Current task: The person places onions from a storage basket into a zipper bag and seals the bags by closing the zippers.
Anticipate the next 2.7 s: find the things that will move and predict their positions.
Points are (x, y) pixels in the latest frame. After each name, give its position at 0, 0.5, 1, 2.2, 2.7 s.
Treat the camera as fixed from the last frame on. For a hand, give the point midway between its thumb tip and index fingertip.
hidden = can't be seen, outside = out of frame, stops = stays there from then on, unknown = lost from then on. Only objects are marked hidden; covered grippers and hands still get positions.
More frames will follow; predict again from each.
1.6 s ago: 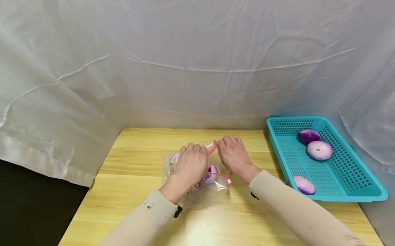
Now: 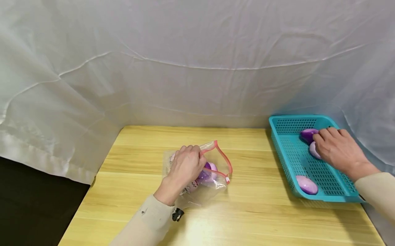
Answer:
right hand: (319, 142) (327, 144) (314, 148) (322, 146) (320, 146)

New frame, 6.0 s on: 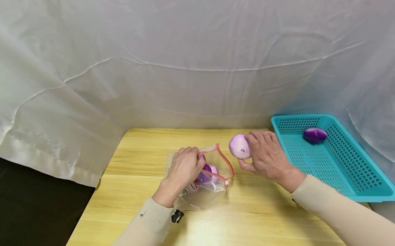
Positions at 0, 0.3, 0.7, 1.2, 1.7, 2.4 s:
large pale purple onion: (241, 146) (230, 153) (221, 160) (213, 160) (206, 153) (206, 153)
right hand: (244, 147) (233, 155) (223, 162) (214, 162) (213, 160) (216, 162)

